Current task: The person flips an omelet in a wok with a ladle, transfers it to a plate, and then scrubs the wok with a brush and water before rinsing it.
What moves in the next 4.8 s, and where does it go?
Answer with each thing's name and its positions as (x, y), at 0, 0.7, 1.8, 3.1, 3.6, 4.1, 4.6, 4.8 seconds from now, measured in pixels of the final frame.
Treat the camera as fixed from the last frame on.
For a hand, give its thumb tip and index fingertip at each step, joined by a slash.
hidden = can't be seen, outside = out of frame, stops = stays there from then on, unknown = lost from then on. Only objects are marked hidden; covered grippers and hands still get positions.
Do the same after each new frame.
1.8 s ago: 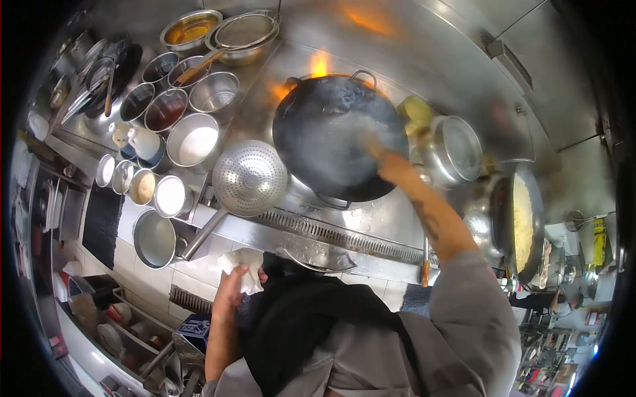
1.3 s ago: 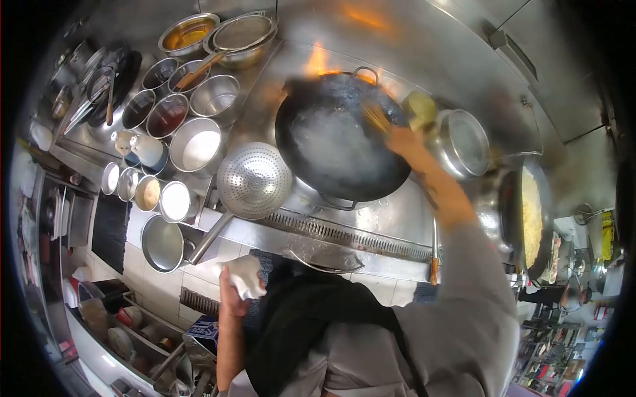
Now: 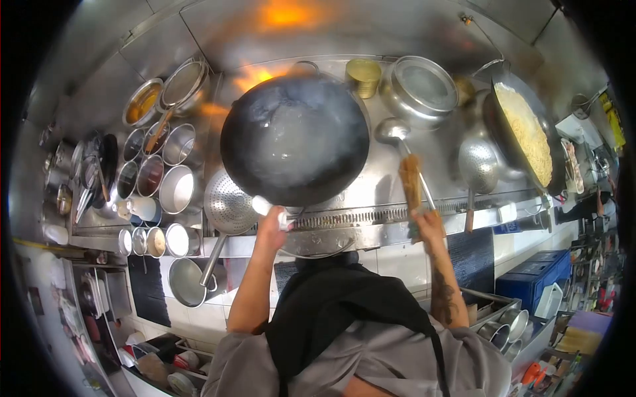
black wok: (295, 139) (348, 116) (300, 135) (297, 129) stops
bamboo wok brush: (412, 194) (368, 108) (378, 189) (367, 197) stops
long steel ladle with wooden handle: (413, 166) (413, 166) (413, 166) (457, 117) (442, 119) (419, 149) (362, 159) (358, 132)
white cloth: (270, 211) (332, 180) (267, 206) (258, 225) (257, 236) (265, 239) (277, 235) (284, 214)
left hand: (282, 205)/(281, 203) (346, 190)/(321, 161) (281, 199)/(279, 196) (270, 224)/(263, 219) (263, 238)/(261, 228) (250, 227)/(270, 227) (257, 219)/(280, 221) (262, 198)/(287, 199)
right hand: (414, 212)/(413, 214) (372, 113)/(363, 116) (378, 211)/(387, 196) (456, 140)/(455, 143) (446, 135)/(443, 137) (457, 183)/(438, 177) (401, 210)/(391, 197) (393, 204)/(385, 183)

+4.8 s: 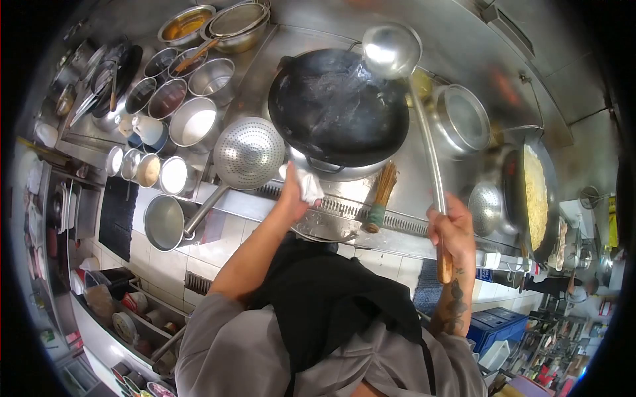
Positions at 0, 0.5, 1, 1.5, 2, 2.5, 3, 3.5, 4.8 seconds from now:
black wok: (339, 108) (334, 111) (372, 96) (399, 108) (338, 111) stops
long steel ladle with wooden handle: (426, 139) (445, 166) (401, 182) (416, 178) (473, 153) (478, 152) (488, 139) (401, 146) (491, 139)
white cloth: (306, 186) (298, 167) (324, 141) (323, 157) (290, 171) (301, 163) (304, 164) (309, 163) (271, 204)
left hand: (290, 162)/(314, 171) (317, 165)/(317, 161) (358, 159)/(341, 135) (353, 170)/(347, 134) (316, 170)/(315, 165) (325, 161)/(324, 159) (327, 160)/(329, 159) (327, 160)/(326, 161) (276, 217)/(260, 190)
right hand: (433, 216)/(431, 194) (436, 239)/(437, 223) (408, 242)/(405, 226) (416, 242)/(424, 225) (460, 203)/(469, 191) (471, 163)/(470, 166) (495, 161)/(489, 157) (420, 172)/(407, 168) (500, 161)/(492, 156)

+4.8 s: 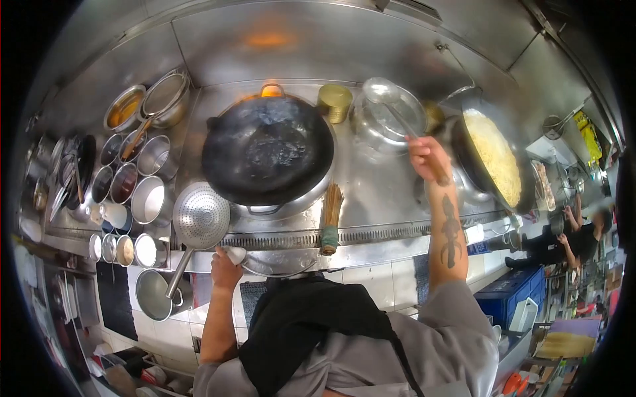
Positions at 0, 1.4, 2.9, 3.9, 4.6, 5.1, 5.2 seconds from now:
long steel ladle with wooden handle: (402, 123) (408, 132) (405, 137) (357, 127) (404, 130) (341, 139) (342, 144)
left hand: (238, 265)/(216, 245) (206, 298)/(204, 295) (241, 308)/(235, 308) (244, 324)/(244, 327) (245, 323)/(247, 326) (247, 312)/(247, 314) (247, 311)/(247, 314)
right hand: (422, 140)/(411, 138) (420, 141)/(416, 140) (408, 148)/(407, 151) (368, 168)/(365, 155) (417, 140)/(412, 140) (371, 165)/(358, 160) (364, 169)/(354, 163)

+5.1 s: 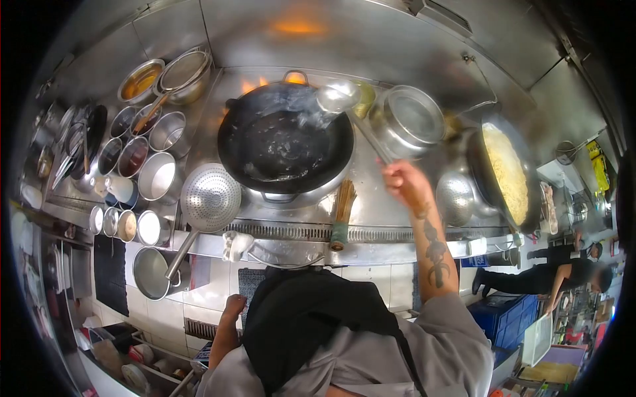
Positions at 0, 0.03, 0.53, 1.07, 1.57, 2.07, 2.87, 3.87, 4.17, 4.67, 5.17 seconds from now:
long steel ladle with wooden handle: (368, 137) (368, 142) (438, 136) (431, 138) (367, 140) (427, 128) (409, 131) (424, 140) (424, 134) (369, 137) (436, 124)
left hand: (246, 299)/(246, 302) (246, 299)/(246, 302) (246, 314)/(246, 317) (247, 312)/(246, 314) (246, 304)/(246, 306) (248, 318)/(248, 322) (246, 306)/(243, 308) (247, 326)/(244, 329) (262, 256)/(260, 254) (299, 202)/(291, 205) (299, 206)/(296, 195)
right hand: (395, 167)/(382, 160) (387, 170)/(377, 163) (432, 158)/(436, 153) (440, 148)/(435, 146) (390, 170)/(376, 164) (422, 154)/(428, 148) (435, 158)/(419, 152) (425, 153)/(425, 156) (442, 144)/(437, 144) (393, 162)/(379, 158) (436, 155)/(440, 147)

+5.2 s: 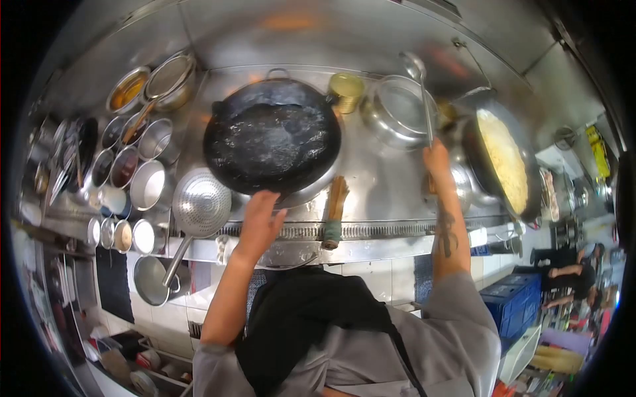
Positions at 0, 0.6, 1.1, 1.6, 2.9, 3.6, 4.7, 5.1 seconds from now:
long steel ladle with wooden handle: (427, 114) (424, 128) (360, 129) (430, 123) (391, 104) (414, 127) (424, 120) (415, 127)
left hand: (284, 209)/(280, 198) (240, 332)/(236, 332) (238, 288)/(240, 289) (245, 325)/(243, 328) (245, 318)/(243, 319) (251, 331)/(248, 331) (248, 322)/(250, 324) (247, 328)/(247, 325)
right hand: (428, 146)/(433, 137) (435, 139)/(430, 139) (389, 160)/(372, 156) (426, 148)/(432, 144) (400, 163)/(397, 145) (430, 137)/(424, 136) (423, 145)/(427, 143) (427, 138)/(422, 139)

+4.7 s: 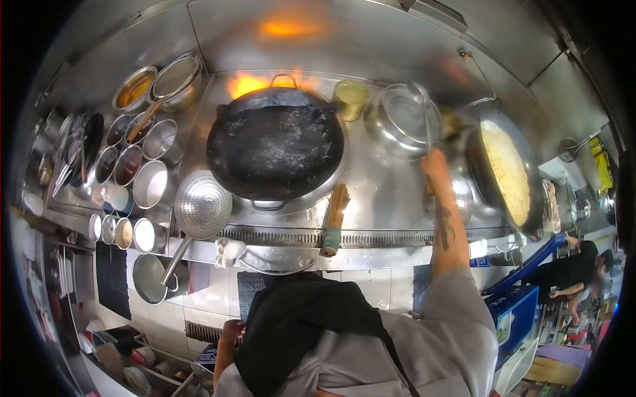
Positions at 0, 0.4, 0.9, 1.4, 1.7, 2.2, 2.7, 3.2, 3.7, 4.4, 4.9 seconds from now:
long steel ladle with wooden handle: (427, 130) (418, 137) (394, 143) (412, 118) (422, 138) (417, 126) (354, 141) (429, 138) (419, 132) (351, 138) (430, 131)
left hand: (244, 325)/(246, 327) (243, 331)/(243, 327) (242, 313)/(242, 307) (244, 320)/(243, 313) (247, 326)/(245, 319) (246, 324)/(246, 319) (244, 315)/(242, 311) (247, 326)/(246, 322) (243, 309)/(244, 312) (280, 209)/(274, 213) (286, 209)/(279, 211)
right hand: (426, 155)/(430, 153) (429, 148)/(425, 149) (422, 174)/(406, 167) (416, 172)/(418, 158) (424, 161)/(425, 161) (436, 149)/(426, 146) (377, 180)/(370, 170) (426, 162)/(428, 163) (439, 144)/(431, 144) (371, 181)/(364, 172) (426, 155)/(428, 158)

